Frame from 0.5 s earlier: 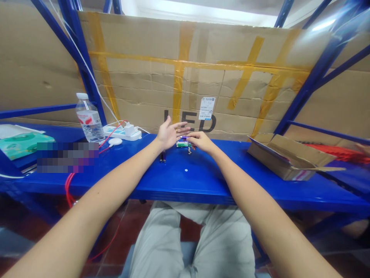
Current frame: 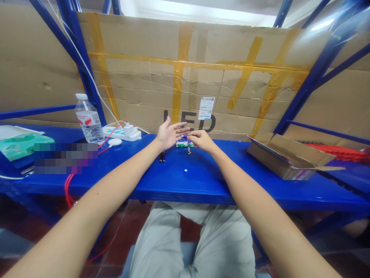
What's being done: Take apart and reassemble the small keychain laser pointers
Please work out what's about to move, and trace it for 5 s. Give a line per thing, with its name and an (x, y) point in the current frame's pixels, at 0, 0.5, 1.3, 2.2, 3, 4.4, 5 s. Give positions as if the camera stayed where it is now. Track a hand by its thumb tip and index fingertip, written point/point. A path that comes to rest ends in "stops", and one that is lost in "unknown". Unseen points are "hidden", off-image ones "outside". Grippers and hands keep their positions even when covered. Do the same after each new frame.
purple keychain laser pointer: (164, 157) (164, 157) (164, 157) (164, 157) (164, 155) (176, 158) (184, 141)
left hand: (171, 114)/(188, 123) (172, 115)/(188, 123) (181, 137)/(180, 137) (166, 145)/(170, 145) (165, 148)/(167, 149) (175, 145)/(175, 147) (185, 145)/(182, 147)
right hand: (188, 138)/(186, 141) (187, 138)/(187, 142) (190, 139)/(189, 136) (202, 139)/(195, 133) (166, 160)/(163, 160) (192, 154)/(188, 155) (188, 146)/(185, 146)

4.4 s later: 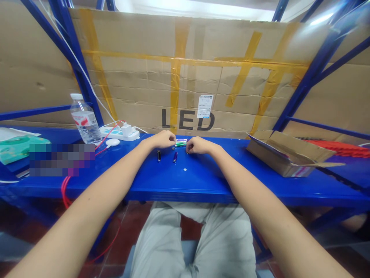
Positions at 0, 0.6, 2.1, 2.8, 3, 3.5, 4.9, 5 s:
purple keychain laser pointer: (175, 158) (183, 140) (189, 140) (190, 138) (190, 138) (190, 138) (192, 142) (192, 143)
left hand: (174, 145)/(174, 146) (184, 144)/(181, 146) (184, 145)/(186, 145) (188, 137)/(190, 140) (189, 139)/(190, 141) (188, 139)/(190, 139) (187, 152)/(189, 153) (188, 144)/(190, 145)
right hand: (191, 153)/(187, 154) (187, 145)/(184, 145) (190, 143)/(185, 142) (188, 143)/(186, 142) (188, 143)/(186, 142) (188, 143)/(186, 142) (192, 146)/(189, 144) (192, 146)/(189, 145)

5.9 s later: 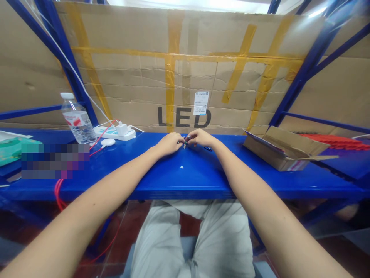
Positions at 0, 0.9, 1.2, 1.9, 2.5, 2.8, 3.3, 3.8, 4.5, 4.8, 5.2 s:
purple keychain laser pointer: (188, 140) (187, 141) (186, 139) (183, 136) (168, 128) (171, 132) (180, 133) (181, 132) (182, 135) (183, 136) (184, 137)
left hand: (183, 143)/(186, 145) (181, 146)/(182, 147) (184, 137)/(187, 139) (183, 135)/(183, 134) (170, 120)/(169, 119) (175, 127)/(173, 123) (181, 135)/(181, 134) (180, 131)/(180, 135) (181, 136)/(182, 137) stops
right hand: (189, 144)/(186, 142) (188, 146)/(185, 144) (187, 146)/(184, 144) (181, 143)/(180, 143) (171, 148)/(167, 150) (181, 139)/(178, 139) (185, 132)/(182, 131) (185, 133)/(184, 135) (185, 137)/(189, 141) stops

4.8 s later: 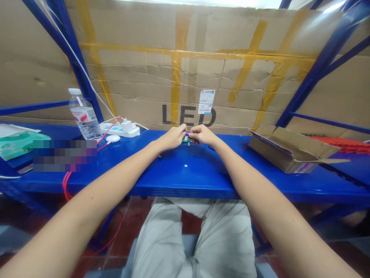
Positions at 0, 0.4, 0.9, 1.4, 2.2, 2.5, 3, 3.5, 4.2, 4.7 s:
left hand: (185, 133)/(186, 136) (188, 134)/(187, 135) (188, 135)/(188, 135) (189, 133)/(189, 134) (184, 134)/(186, 133) (183, 133)/(186, 133) (184, 135)/(188, 135) (183, 134)/(187, 134) (186, 134)/(183, 131) (186, 119)/(190, 121)
right hand: (188, 136)/(193, 139) (190, 136)/(193, 138) (192, 137)/(196, 138) (193, 130)/(194, 135) (195, 134)/(197, 135) (191, 131)/(192, 134) (190, 134)/(191, 135) (189, 133)/(190, 135) (188, 136)/(188, 137) (185, 134)/(189, 135)

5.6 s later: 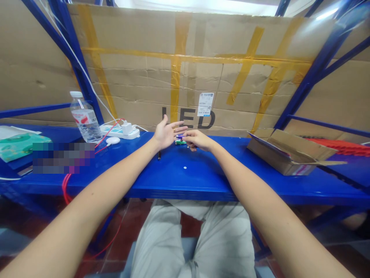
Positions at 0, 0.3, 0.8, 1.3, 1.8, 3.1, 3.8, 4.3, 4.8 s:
left hand: (169, 112)/(187, 122) (168, 113)/(187, 123) (168, 113)/(186, 124) (167, 113)/(186, 123) (167, 113)/(185, 123) (186, 136)/(185, 135) (178, 134)/(177, 135) (180, 135)/(182, 136) (181, 138)/(185, 138)
right hand: (180, 139)/(185, 140) (180, 139)/(180, 140) (179, 140)/(179, 141) (180, 138)/(180, 140) (180, 137)/(182, 139) (186, 137)/(186, 133) (197, 134)/(192, 134) (195, 139)/(188, 135) (193, 139)/(188, 134)

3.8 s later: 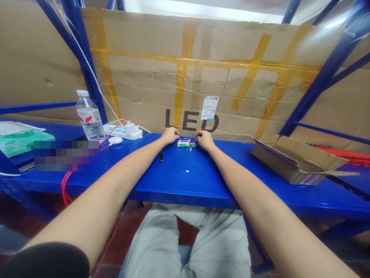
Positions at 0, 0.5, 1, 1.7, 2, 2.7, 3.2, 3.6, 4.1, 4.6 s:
black keychain laser pointer: (161, 156) (161, 156) (161, 156) (161, 156) (161, 156) (176, 152) (190, 140) (200, 138) (200, 146) (200, 144)
left hand: (180, 137)/(180, 138) (183, 138)/(184, 139) (184, 141)/(187, 141) (179, 138)/(180, 138) (167, 156)/(161, 153) (178, 152)/(181, 151) (193, 132)/(188, 132) (189, 149)/(191, 150) (188, 151)/(188, 152) (194, 141)/(195, 142)
right hand: (199, 137)/(194, 137) (197, 142)/(190, 138) (195, 142)/(190, 137) (200, 141)/(196, 132) (201, 139)/(197, 134) (197, 141)/(192, 141) (189, 142)/(190, 143) (199, 142)/(197, 138) (203, 150)/(197, 149) (201, 149)/(197, 146)

